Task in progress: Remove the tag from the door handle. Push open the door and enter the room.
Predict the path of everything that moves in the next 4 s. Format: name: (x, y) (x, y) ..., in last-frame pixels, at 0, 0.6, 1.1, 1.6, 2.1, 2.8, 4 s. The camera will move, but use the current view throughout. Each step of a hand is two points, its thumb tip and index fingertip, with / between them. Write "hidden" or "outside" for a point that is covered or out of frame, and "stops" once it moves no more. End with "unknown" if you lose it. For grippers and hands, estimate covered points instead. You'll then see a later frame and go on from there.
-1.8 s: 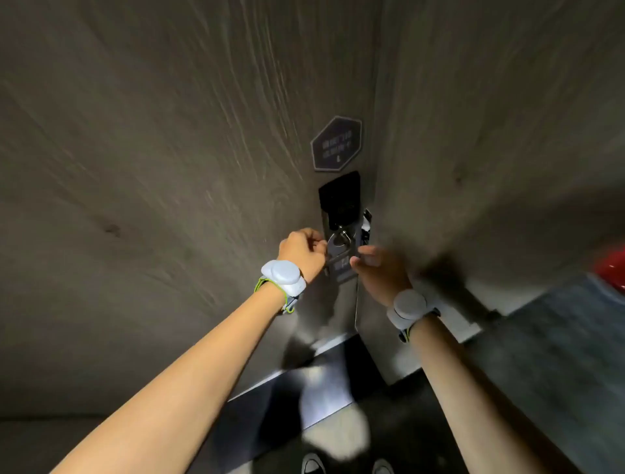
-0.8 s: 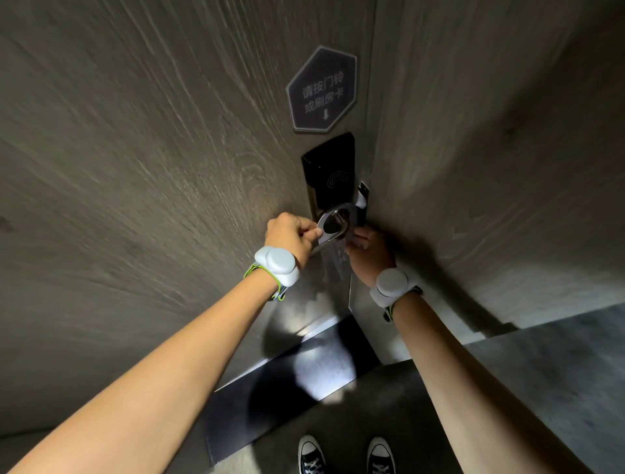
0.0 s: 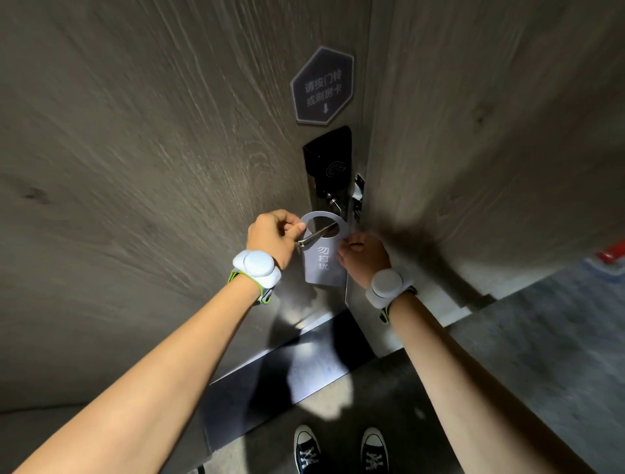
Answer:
purple do-not-disturb tag: (324, 252) (298, 261) (288, 279) (327, 284) (320, 262) (317, 258) (306, 244)
wooden door with electronic lock: (186, 186) (186, 186) (186, 186) (186, 186) (186, 199) (185, 204) (174, 201)
left hand: (300, 225)/(300, 229) (276, 234)/(279, 233) (251, 259)/(261, 259) (289, 240)/(291, 242) (306, 238)/(306, 239) (306, 242)/(309, 244) (298, 230)/(299, 229)
right hand: (341, 243)/(340, 252) (313, 257)/(314, 260) (296, 256)/(301, 257) (332, 256)/(332, 270) (328, 229)/(328, 243) (321, 224)/(327, 246) (313, 214)/(319, 230)

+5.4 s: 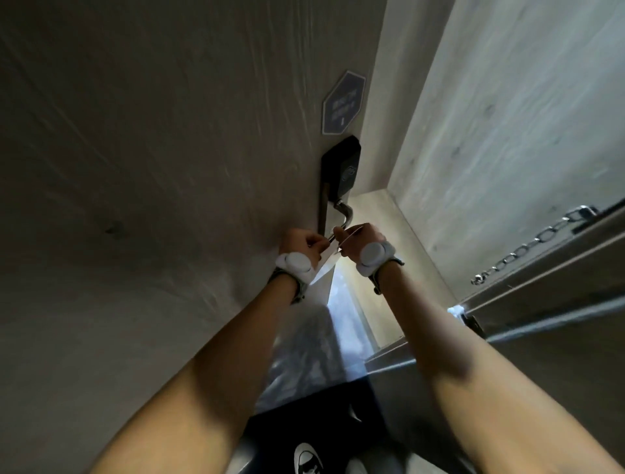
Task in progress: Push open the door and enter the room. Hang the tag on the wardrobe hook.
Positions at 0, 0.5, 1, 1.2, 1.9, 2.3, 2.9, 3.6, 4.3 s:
purple do-not-disturb tag: (330, 258) (294, 219) (256, 188) (238, 180) (183, 161) (163, 157) (192, 145) (283, 67) outside
wooden door with electronic lock: (195, 205) (152, 166) (102, 143) (81, 137) (23, 128) outside outside (38, 38) hidden
left hand: (325, 242)/(323, 244) (284, 202)/(285, 207) (244, 172)/(244, 177) (226, 165)/(228, 172) (170, 142)/(173, 147) (149, 135)/(152, 143) (146, 113)/(148, 118) (273, 16)/(271, 33) outside
right hand: (336, 228)/(343, 239) (293, 186)/(298, 201) (250, 157)/(257, 175) (231, 149)/(239, 166) (174, 130)/(185, 146) (152, 128)/(166, 145) (182, 105)/(201, 122) (289, 16)/(312, 51) outside

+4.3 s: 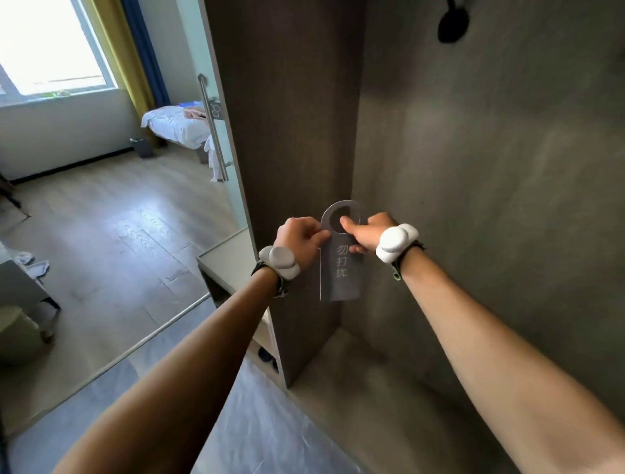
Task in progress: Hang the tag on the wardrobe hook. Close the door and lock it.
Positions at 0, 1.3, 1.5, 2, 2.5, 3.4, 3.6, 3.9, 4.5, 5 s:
purple do-not-disturb tag: (341, 254) (425, 80) (429, 54) (434, 49) (434, 81) (441, 83) stops
left hand: (328, 228)/(325, 234) (406, 34)/(400, 32) outside outside (418, 29)/(422, 24) (422, 53)/(424, 47) (416, 53)/(422, 46) (427, 59)/(427, 53) (471, 101)/(471, 98) (499, 173)/(501, 172)
right hand: (341, 214)/(352, 225) (449, 47)/(442, 48) (461, 17)/(456, 9) (459, 2)/(448, 18) (456, 42)/(454, 47) (459, 54)/(450, 63) (459, 62)/(456, 68) (474, 66)/(472, 69) (512, 114)/(506, 110) (543, 192)/(529, 185)

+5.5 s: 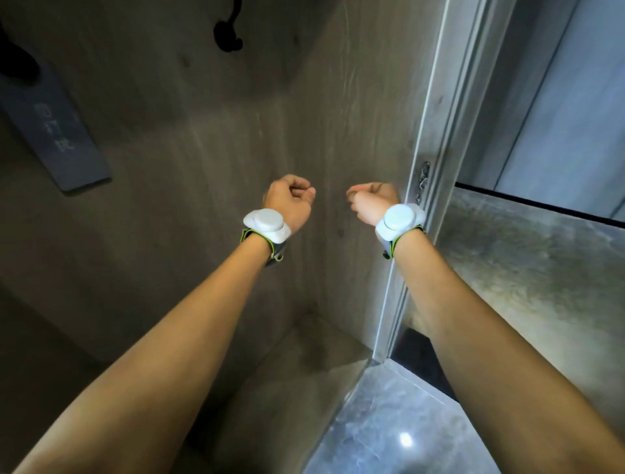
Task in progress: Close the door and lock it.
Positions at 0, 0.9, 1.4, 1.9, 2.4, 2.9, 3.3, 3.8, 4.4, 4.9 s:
wooden door with electronic lock: hidden outside outside outside outside outside outside outside (617, 330) (585, 285)
left hand: (311, 189)/(310, 188) (381, 347)/(380, 345) outside outside unknown
right hand: (351, 197)/(346, 195) (451, 382)/(434, 372) outside unknown

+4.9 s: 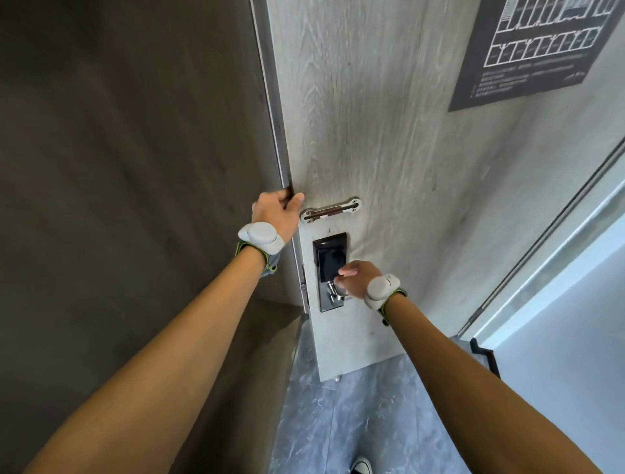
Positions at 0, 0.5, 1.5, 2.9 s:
wooden door with electronic lock: (430, 191) (408, 176) (401, 167) (400, 165)
left hand: (299, 191)/(296, 194) (289, 155)/(281, 171) (297, 122)/(290, 142) (292, 137)/(294, 136)
right hand: (336, 280)/(339, 273) (324, 249)/(327, 249) (322, 220)/(322, 218) (318, 198)/(319, 198)

